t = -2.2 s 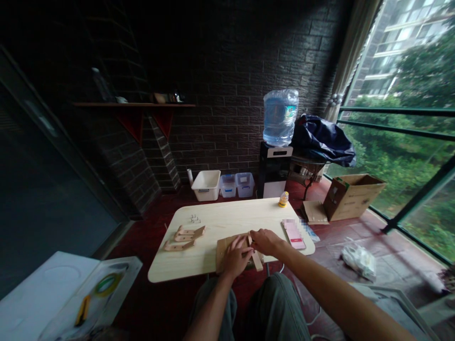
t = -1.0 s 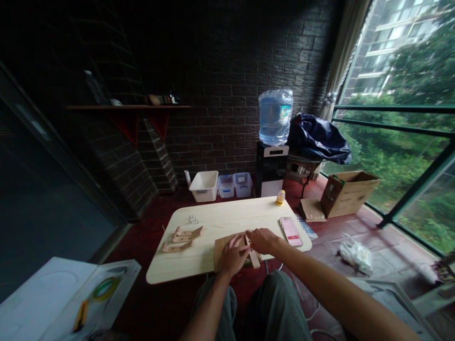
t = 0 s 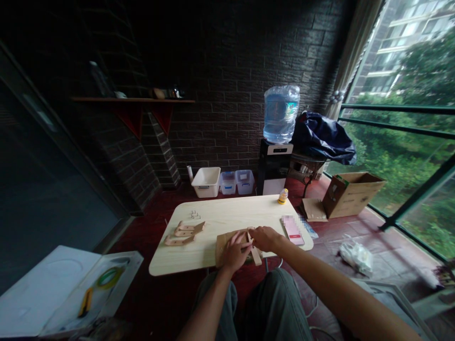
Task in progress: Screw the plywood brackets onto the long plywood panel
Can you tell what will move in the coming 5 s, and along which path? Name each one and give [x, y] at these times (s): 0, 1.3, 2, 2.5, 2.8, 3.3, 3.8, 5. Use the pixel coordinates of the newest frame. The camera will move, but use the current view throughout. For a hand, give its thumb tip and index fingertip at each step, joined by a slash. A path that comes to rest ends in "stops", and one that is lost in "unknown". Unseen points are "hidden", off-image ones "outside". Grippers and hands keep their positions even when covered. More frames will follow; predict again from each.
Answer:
left hand: [251, 247]/[253, 245] [251, 247]/[253, 245] [251, 247]/[253, 245] [251, 247]/[253, 245] [250, 247]/[252, 245] [250, 247]/[252, 242] [248, 246]/[249, 236] [252, 248]/[253, 245]

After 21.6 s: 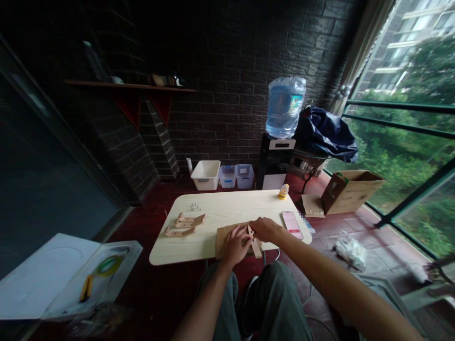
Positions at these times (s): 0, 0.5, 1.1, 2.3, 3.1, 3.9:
left hand: [251, 241]/[251, 241] [251, 240]/[252, 240] [252, 240]/[252, 241] [251, 241]/[251, 241] [247, 246]/[253, 237] [252, 258]/[255, 240]

